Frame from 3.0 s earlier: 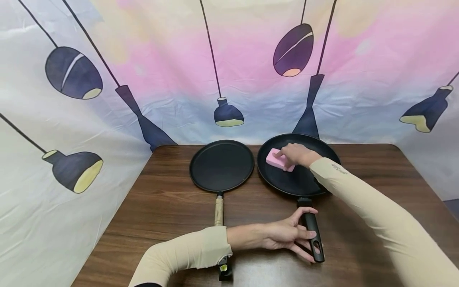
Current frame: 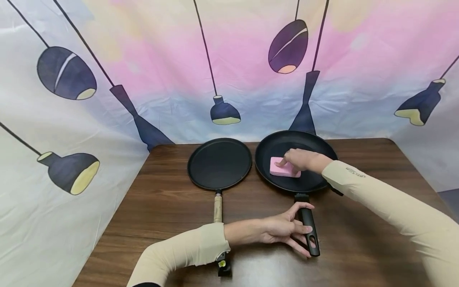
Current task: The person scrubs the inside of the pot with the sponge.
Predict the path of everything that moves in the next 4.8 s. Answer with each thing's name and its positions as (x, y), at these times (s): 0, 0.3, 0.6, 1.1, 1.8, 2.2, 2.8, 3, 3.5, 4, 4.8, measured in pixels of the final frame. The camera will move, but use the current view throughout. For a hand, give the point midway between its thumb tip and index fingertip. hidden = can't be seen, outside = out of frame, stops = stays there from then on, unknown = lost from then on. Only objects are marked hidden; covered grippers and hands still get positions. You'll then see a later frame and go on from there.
pink sponge: (285, 167) (282, 154) (282, 153) (291, 177) (286, 160) (287, 151) (294, 173) (296, 178) (294, 175) (288, 163) (290, 150)
right hand: (280, 170) (277, 157) (278, 155) (287, 181) (281, 162) (284, 153) (290, 177) (292, 182) (290, 180) (284, 167) (286, 151)

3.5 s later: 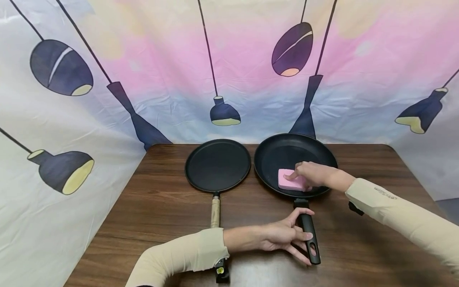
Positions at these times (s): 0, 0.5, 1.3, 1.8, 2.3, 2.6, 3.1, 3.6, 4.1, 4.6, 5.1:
pink sponge: (294, 179) (288, 167) (290, 153) (297, 165) (300, 181) (300, 180) (297, 161) (301, 162) (305, 163) (304, 178) (288, 167)
right hand: (290, 184) (283, 171) (286, 154) (292, 167) (297, 183) (296, 182) (293, 162) unknown

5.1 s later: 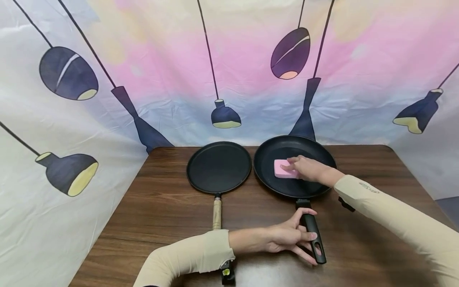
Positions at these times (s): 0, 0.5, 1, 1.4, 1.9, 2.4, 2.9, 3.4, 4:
pink sponge: (288, 168) (289, 152) (302, 157) (309, 169) (305, 176) (301, 178) (302, 169) (330, 157) (355, 164)
right hand: (285, 171) (288, 154) (302, 160) (307, 174) (302, 182) (295, 182) (299, 173) (325, 162) (352, 166)

